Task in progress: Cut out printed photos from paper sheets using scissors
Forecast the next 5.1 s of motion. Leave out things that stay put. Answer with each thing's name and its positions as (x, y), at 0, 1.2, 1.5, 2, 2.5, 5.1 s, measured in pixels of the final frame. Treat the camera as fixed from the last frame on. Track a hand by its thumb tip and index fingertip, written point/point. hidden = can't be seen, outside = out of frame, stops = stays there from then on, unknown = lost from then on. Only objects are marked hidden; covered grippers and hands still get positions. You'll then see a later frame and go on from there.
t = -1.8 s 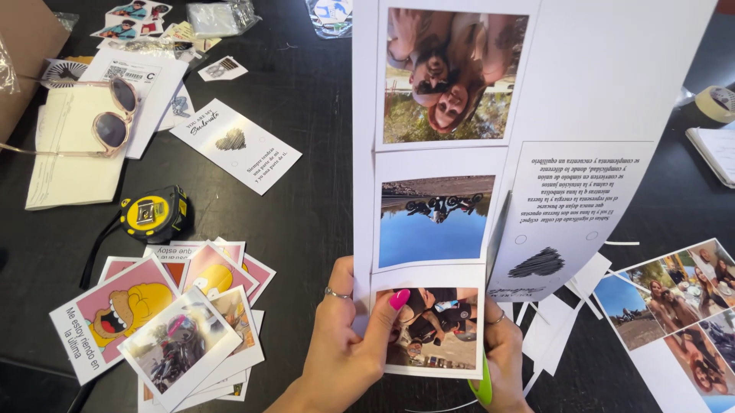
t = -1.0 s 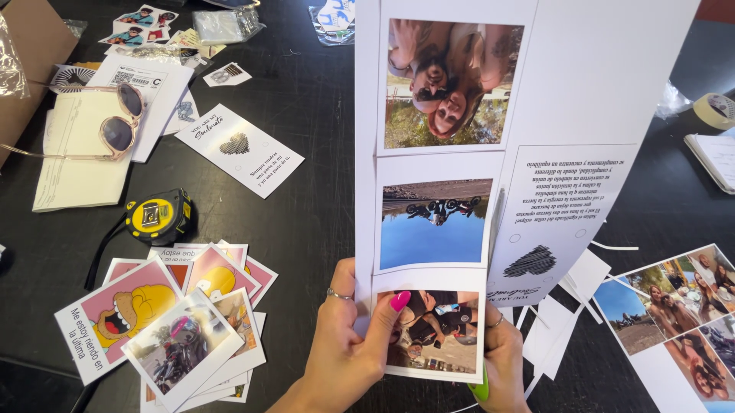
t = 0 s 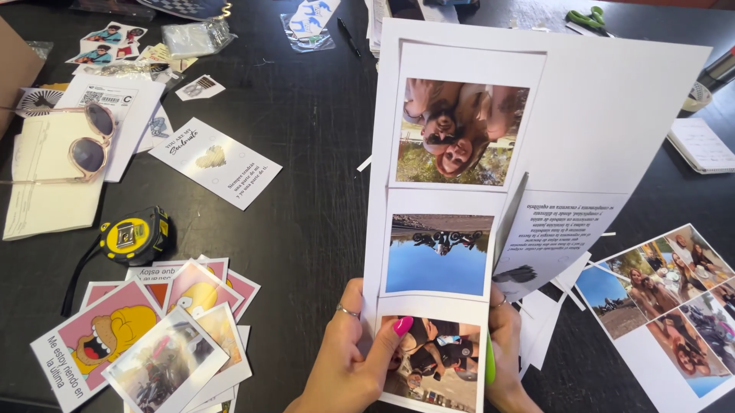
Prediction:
green-handled scissors: (494, 281) (457, 307) (459, 309) (469, 296) (468, 293) hidden
printed strip of three photos: (439, 247) (397, 279) (395, 315) (407, 322) (407, 324) (453, 372)
white paper piece with heart and text: (586, 178) (525, 195) (516, 223) (531, 221) (530, 221) (624, 249)
left hand: (403, 319)/(404, 283) (374, 304)/(362, 259) (366, 295)/(360, 265) (378, 304)/(376, 278) (378, 305)/(375, 278) (424, 348)/(418, 309)
right hand: (457, 320)/(455, 279) (411, 340)/(416, 294) (416, 344)/(420, 304) (421, 336)/(434, 296) (417, 341)/(429, 298) unknown

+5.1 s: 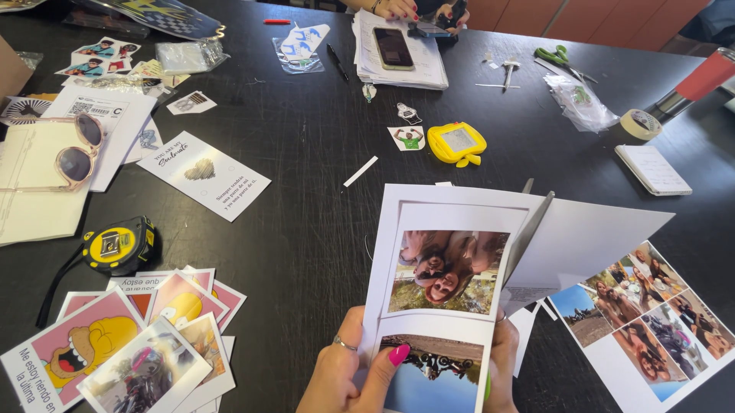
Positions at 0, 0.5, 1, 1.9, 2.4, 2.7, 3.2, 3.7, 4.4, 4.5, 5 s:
green-handled scissors: hidden hidden hidden (501, 282) (525, 293) (475, 287) (405, 321) (407, 324) stops
printed strip of three photos: (431, 367) (431, 371) (429, 370) (335, 407) (317, 327) (261, 248) (220, 245) (213, 249) (215, 253) stops
white paper piece with heart and text: (574, 247) (574, 249) (570, 245) (426, 286) stops
left hand: (404, 344)/(399, 309) (403, 348)/(399, 311) (401, 348)/(399, 312) (321, 383)/(328, 345) (444, 387)/(417, 315) (401, 288)/(381, 257) (361, 256)/(369, 257) (366, 259)/(372, 260) stops

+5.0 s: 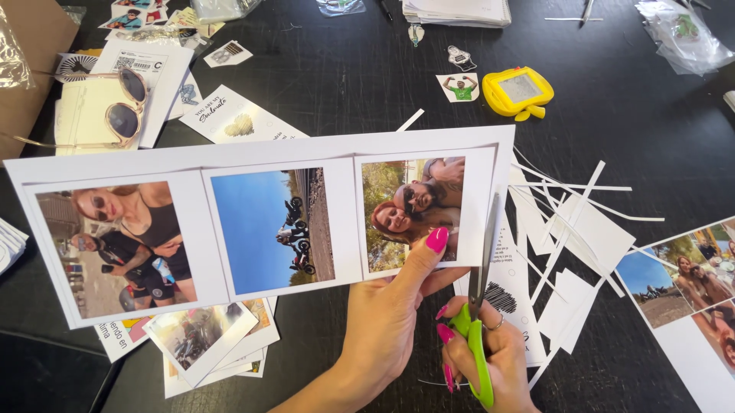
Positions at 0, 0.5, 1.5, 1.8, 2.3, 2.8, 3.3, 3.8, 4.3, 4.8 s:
green-handled scissors: (475, 303) (476, 302) (501, 302) (499, 301) (498, 299) (497, 299) (494, 295) (465, 297) (431, 325) (446, 330)
printed strip of three photos: (273, 226) (276, 231) (316, 243) (317, 243) (317, 244) (317, 243) (319, 238) (208, 145) (209, 76) (223, 73)
left hand: (437, 239)/(441, 234) (441, 242)/(446, 234) (469, 269)/(480, 280) (469, 269)/(482, 285) (467, 270)/(478, 265) (466, 269)/(475, 265) (465, 265)/(473, 261) (348, 221)/(332, 192) (298, 216)/(293, 193) (287, 212)/(271, 193)
right hand: (445, 331)/(445, 317) (447, 334)/(447, 318) (462, 323)/(461, 313) (463, 323)/(458, 311) (461, 323)/(455, 312) (461, 323)/(455, 309) (457, 321)/(455, 312) (444, 346)/(427, 315) (423, 383)/(409, 362) (439, 379)/(426, 365)

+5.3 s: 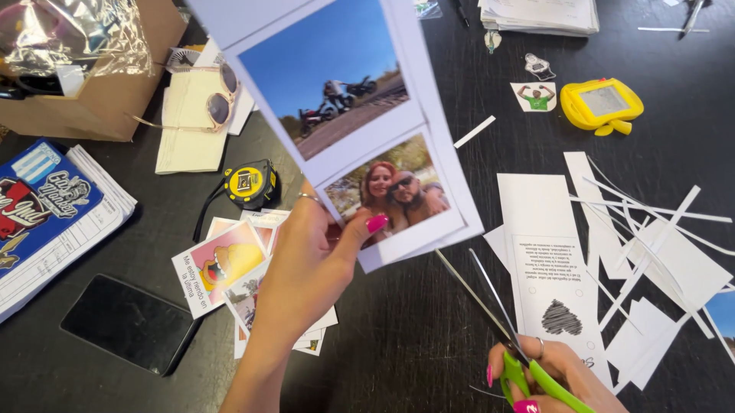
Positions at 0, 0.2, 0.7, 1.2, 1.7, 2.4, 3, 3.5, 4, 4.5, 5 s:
green-handled scissors: (514, 346) (527, 332) (534, 338) (530, 340) (528, 342) (524, 340) (523, 338) (524, 340) (526, 344) (534, 339) (545, 334)
printed strip of three photos: (327, 80) (358, 90) (404, 119) (403, 124) (400, 125) (403, 130) (403, 132) (406, 131) (409, 136) (454, 157) (474, 168)
left hand: (370, 215)/(357, 184) (383, 231)/(371, 220) (418, 265)/(399, 271) (416, 270)/(409, 253) (411, 271)/(403, 263) (417, 274)/(409, 258) (414, 277)/(399, 271) (418, 277)/(405, 263) (414, 278)/(399, 273) (434, 294)/(414, 289) (451, 300)/(439, 285)
right hand: (507, 400)/(489, 381) (505, 386)/(493, 363) (512, 385)/(496, 348) (509, 384)/(492, 349) (506, 385)/(491, 350) (507, 382)/(492, 356) (497, 374)/(492, 357) (501, 372)/(495, 358) (496, 373)/(496, 361) (499, 372)/(490, 347) (503, 361)/(497, 337)

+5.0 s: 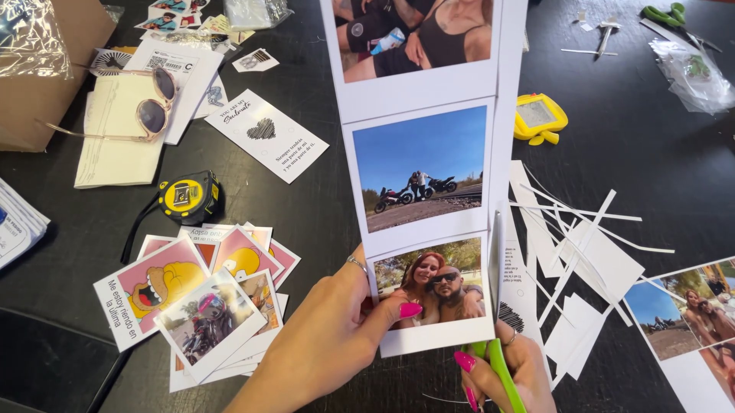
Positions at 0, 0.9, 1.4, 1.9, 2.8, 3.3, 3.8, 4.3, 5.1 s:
green-handled scissors: (494, 327) (491, 326) (490, 323) (487, 321) (497, 325) (514, 325) stops
printed strip of three photos: (421, 170) (417, 168) (417, 168) (413, 161) (430, 187) (443, 190) (443, 188) (443, 188) (445, 197)
left hand: (404, 299)/(392, 285) (400, 296)/(382, 298) (397, 295)/(372, 304) (404, 295)/(401, 229) (394, 260)/(398, 234) (407, 272)/(410, 243) (410, 272)/(410, 243) (411, 272)/(411, 244) (409, 276)/(414, 249)
right hand: (457, 356)/(451, 333) (458, 356)/(450, 341) (455, 349)/(448, 341) (450, 346)/(445, 333) (475, 378)/(459, 341) (481, 375)/(477, 337) (481, 373)/(480, 338) (479, 372)/(481, 334) (479, 378)/(473, 331)

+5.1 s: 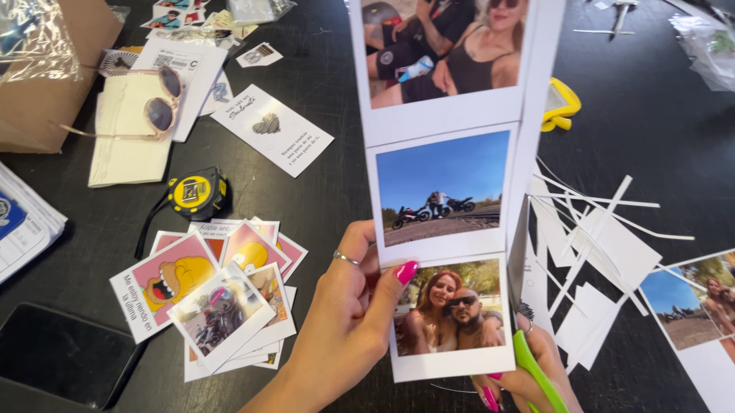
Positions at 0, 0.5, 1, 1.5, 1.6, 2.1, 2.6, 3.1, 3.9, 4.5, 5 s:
green-handled scissors: (516, 315) (522, 314) (527, 312) (527, 311) (527, 311) (528, 311) (525, 307) (527, 305) (530, 300) (504, 312) (499, 318)
printed strip of three photos: (443, 188) (462, 212) (464, 214) (465, 214) (465, 215) (466, 214) (469, 214) (469, 215) (473, 217) (440, 237) (437, 250)
left hand: (408, 269)/(413, 241) (423, 285)/(432, 262) (422, 285)/(432, 264) (423, 285)/(433, 264) (423, 285)/(433, 264) (424, 285)/(434, 265) (428, 284)/(433, 270) (431, 283)/(440, 261) (431, 287)/(444, 255) (419, 283)/(409, 227) (392, 258)/(398, 230)
right hand: (485, 370)/(480, 323) (484, 358)/(482, 301) (478, 359)/(493, 290) (483, 356)/(491, 294) (484, 358)/(490, 294) (491, 345)/(500, 294) (460, 342)/(474, 296) (497, 323)/(522, 301) (496, 313)/(507, 281) (493, 342)/(479, 312) (495, 313)/(416, 325)

